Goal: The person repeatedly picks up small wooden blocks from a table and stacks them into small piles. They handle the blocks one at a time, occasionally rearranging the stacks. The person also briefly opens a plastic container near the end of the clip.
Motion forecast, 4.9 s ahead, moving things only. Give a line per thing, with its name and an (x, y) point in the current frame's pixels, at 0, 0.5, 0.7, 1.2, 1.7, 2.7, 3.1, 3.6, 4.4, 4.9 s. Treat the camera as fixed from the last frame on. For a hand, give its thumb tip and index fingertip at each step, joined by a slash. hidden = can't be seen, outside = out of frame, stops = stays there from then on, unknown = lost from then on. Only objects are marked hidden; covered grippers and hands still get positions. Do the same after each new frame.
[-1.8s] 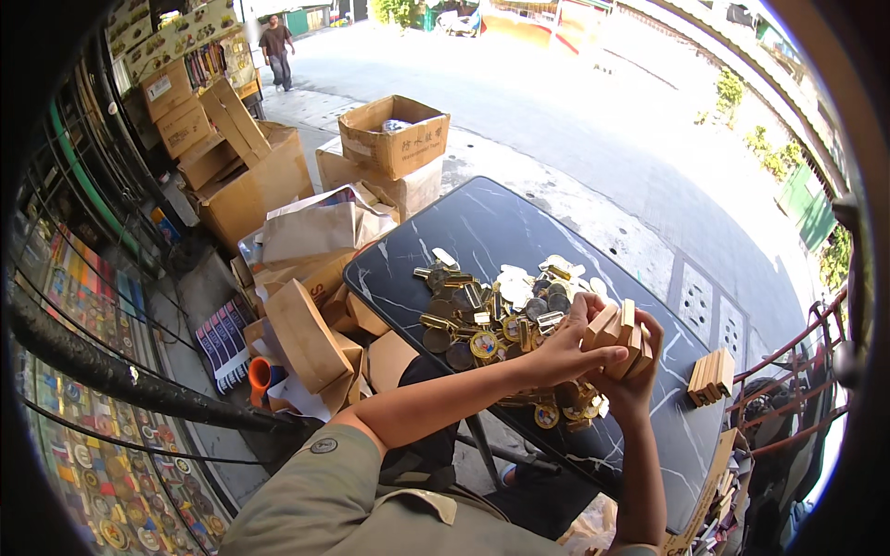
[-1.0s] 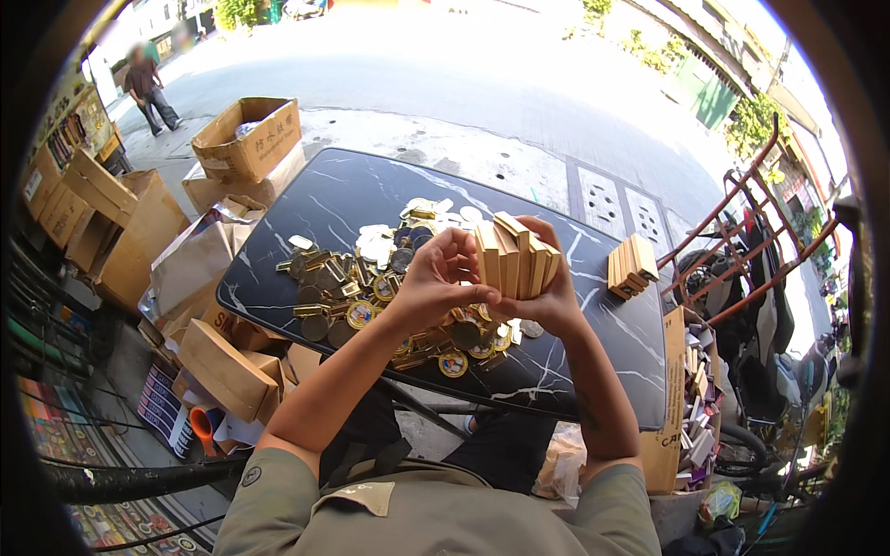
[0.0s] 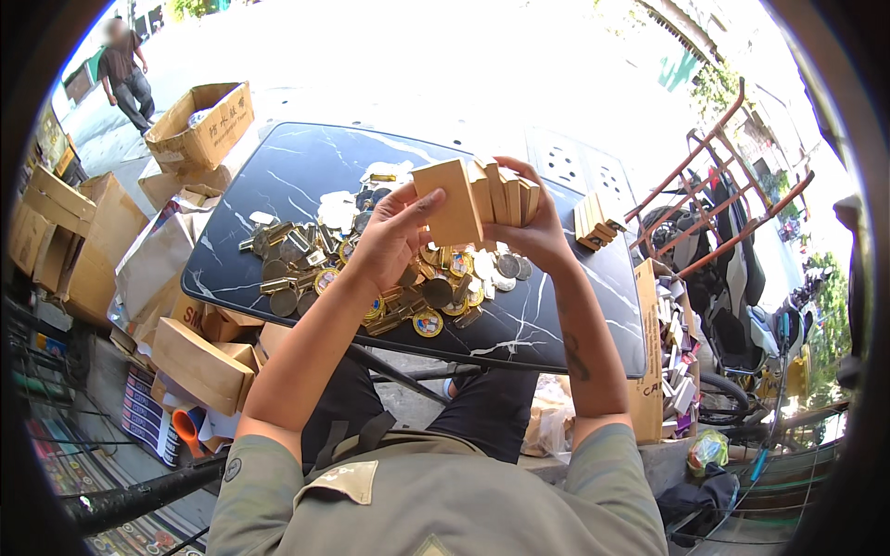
bunch of small tan boxes, one with a blue label: (494, 197) (546, 182) (503, 204) (497, 226) (513, 246) (491, 269) (530, 262) (504, 262) (546, 271) (571, 289)
left hand: (417, 184)/(436, 178) (411, 184)/(423, 176) (425, 188)/(437, 181) (428, 213)/(445, 203) (462, 250)/(451, 217) (456, 243)/(435, 192) (440, 229)/(433, 207) (472, 259)/(463, 222) (450, 240)/(453, 221) (481, 252)/(482, 246)
right hand: (477, 231)/(495, 160) (510, 211)/(530, 148) (477, 234)/(507, 167) (479, 255)/(507, 201) (491, 282)/(522, 211) (448, 311)/(511, 238) (503, 298)/(518, 240) (487, 303)/(517, 226) (502, 314)/(545, 226) (558, 306)/(558, 263)

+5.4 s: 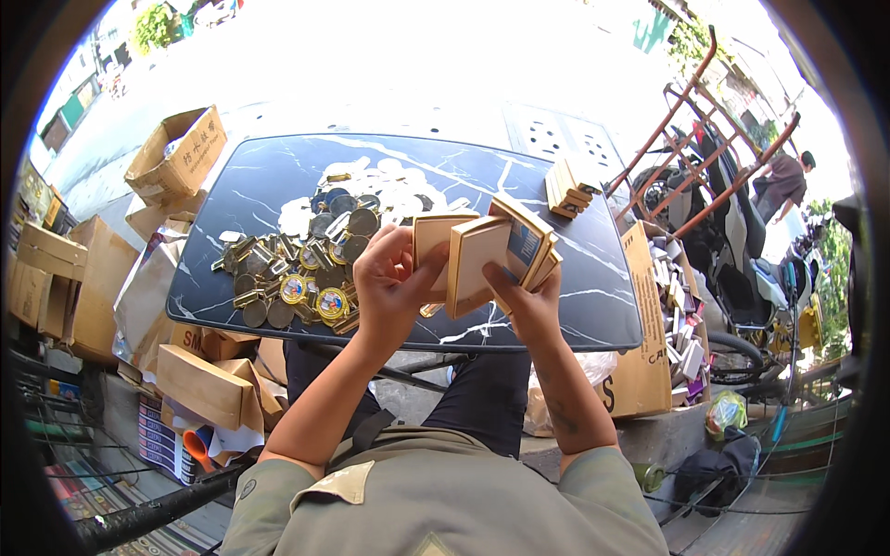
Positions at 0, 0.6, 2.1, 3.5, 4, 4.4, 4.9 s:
bunch of small tan boxes, one with a blue label: (489, 254) (637, 253) hidden hidden hidden hidden hidden
stack of small tan blocks: (569, 188) hidden (545, 184) (367, 215) (365, 212) (371, 219) (373, 210)
left hand: (428, 243)/(427, 230) (576, 321)/(560, 222) (435, 288)/(424, 238) (369, 219)/(381, 186) (355, 209)/(368, 177) (367, 220)/(376, 192) (384, 201)/(378, 183)
right hand: (482, 265)/(503, 218) (640, 280)/(643, 245) (527, 213)/(557, 164) (443, 193)/(412, 146) (435, 180)/(428, 134) (403, 202)/(402, 154) (401, 201)/(414, 143)

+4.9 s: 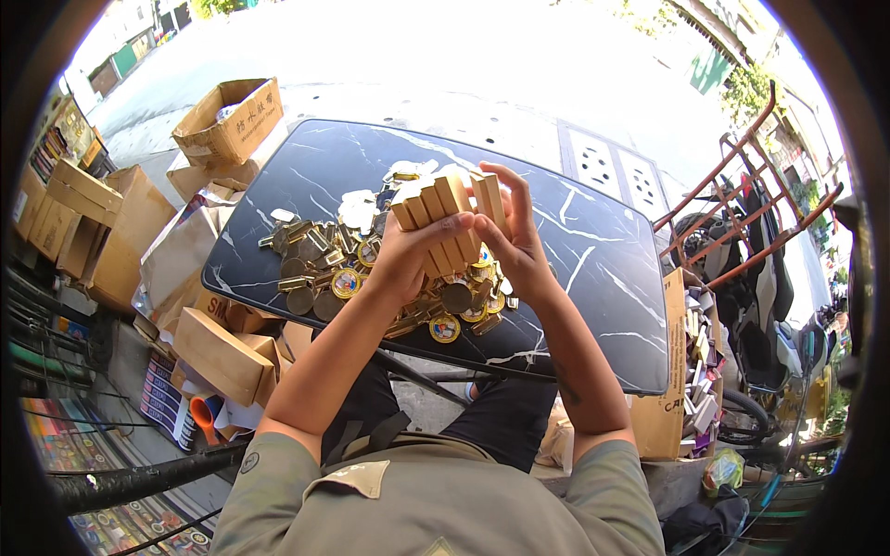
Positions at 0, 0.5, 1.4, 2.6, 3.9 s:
stack of small tan blocks: (445, 220) (449, 209) (450, 211) (438, 218) (478, 204)
left hand: (457, 213)/(449, 191) (463, 215)/(437, 178) (449, 220)/(433, 182) (442, 225)/(427, 172) (481, 208)/(456, 177)
right hand: (476, 217)/(496, 159) (474, 231)/(501, 158) (489, 220)/(511, 155) (482, 218)/(470, 196) (481, 224)/(499, 163)

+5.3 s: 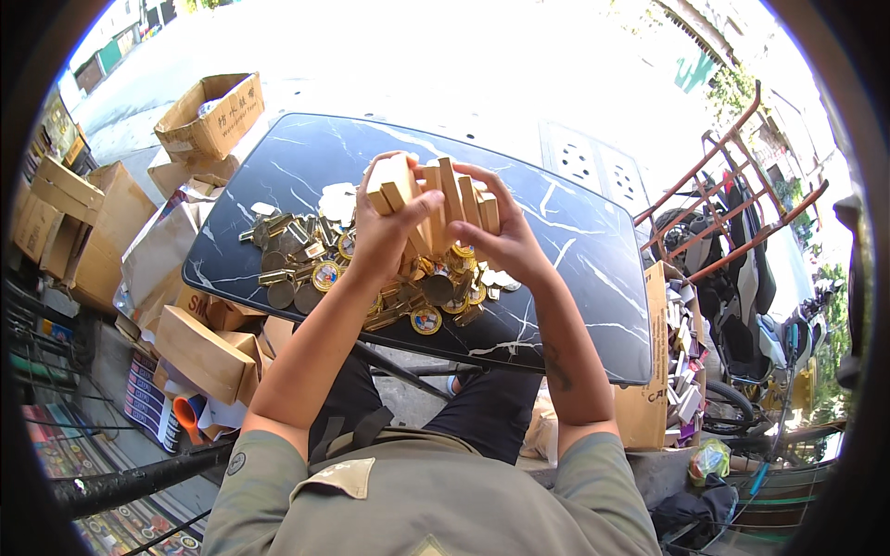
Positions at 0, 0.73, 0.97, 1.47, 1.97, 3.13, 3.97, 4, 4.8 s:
stack of small tan blocks: (434, 202) (437, 203) (453, 208) (454, 210) (457, 214) (425, 201) (478, 198) (478, 198) (470, 201)
left hand: (426, 196)/(408, 166) (436, 209)/(428, 172) (445, 231)/(443, 185) (436, 243)/(440, 190) (447, 252)/(449, 197) (410, 178)/(402, 162) (468, 228)/(447, 192) (472, 228)/(451, 193) (467, 232)/(446, 204)
right hand: (449, 225)/(460, 167) (443, 228)/(468, 178) (449, 221)/(477, 174) (455, 219)/(480, 147) (462, 213)/(478, 150) (423, 247)/(447, 163) (456, 244)/(483, 164) stops

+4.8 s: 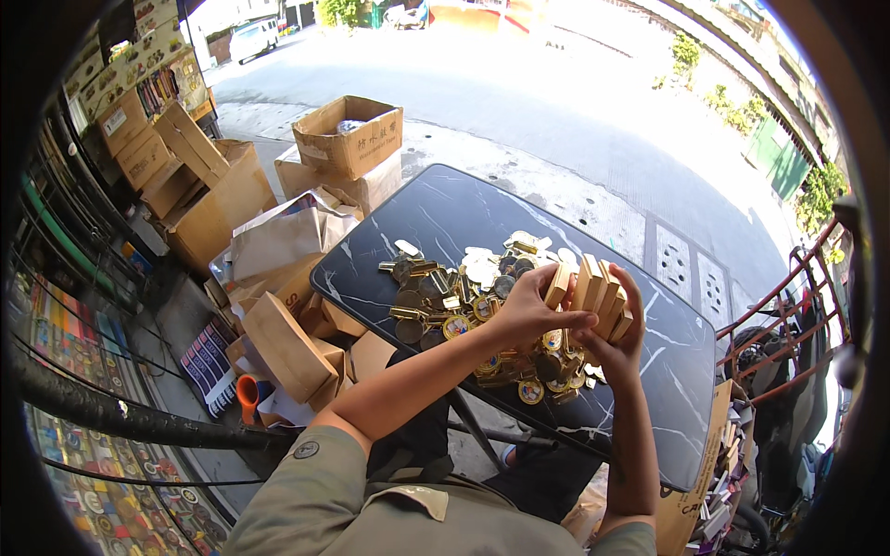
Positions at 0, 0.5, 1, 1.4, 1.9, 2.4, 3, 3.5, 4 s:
stack of small tan blocks: (594, 296) (607, 284) (594, 294) (600, 303) (602, 300) (613, 300) (600, 296) (605, 296) (615, 295)
left hand: (585, 323)/(572, 293) (575, 289)/(561, 260) (554, 318)/(580, 272) (569, 329)/(593, 294) (594, 283)/(588, 264) (589, 320)/(591, 272) (575, 290)/(563, 274) (576, 287)/(578, 286) (578, 288)/(581, 280)
right hand: (573, 334)/(612, 268) (589, 308)/(632, 260) (572, 314)/(610, 266) (579, 315)/(613, 269) (574, 328)/(618, 271) (581, 325)/(622, 269) (586, 317)/(627, 267) stops

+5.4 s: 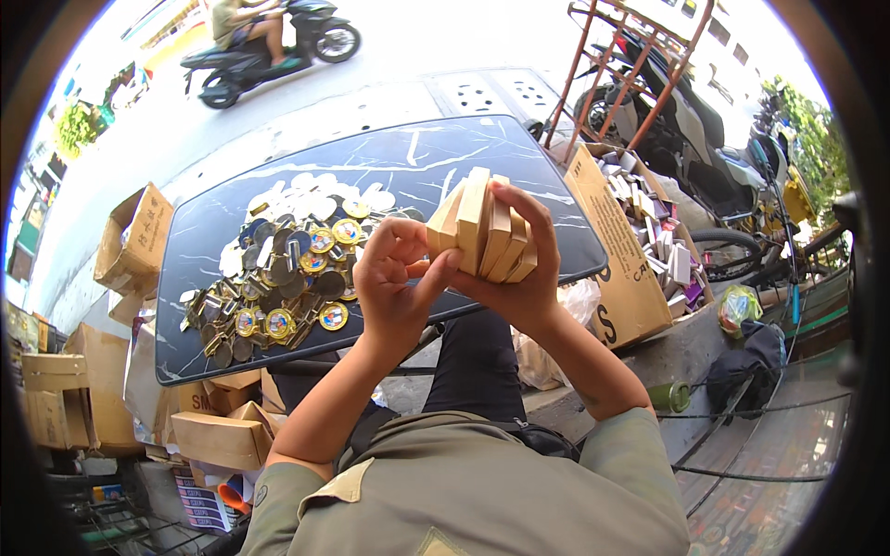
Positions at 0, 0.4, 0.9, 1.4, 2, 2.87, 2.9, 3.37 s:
stack of small tan blocks: (481, 229) (397, 224) (369, 237) (370, 222) (649, 277) hidden hidden hidden
clear plastic bag of small boxes: (542, 350) (542, 350) (542, 350) (542, 350) (542, 350) (542, 350) (570, 321) (598, 298)
left hand: (440, 249)/(423, 230) (358, 219)/(341, 208) (305, 223)/(312, 214) (311, 212)/(323, 220) (340, 323)/(286, 247) (515, 409)/(536, 399) (529, 407)/(551, 399) (540, 316)/(530, 304)
right hand: (445, 273)/(497, 187) (377, 264)/(407, 187) (348, 277)/(382, 194) (346, 271)/(390, 168) (682, 324)/(629, 250) (588, 352)/(596, 344) (590, 354)/(598, 349) (597, 330)/(601, 333)

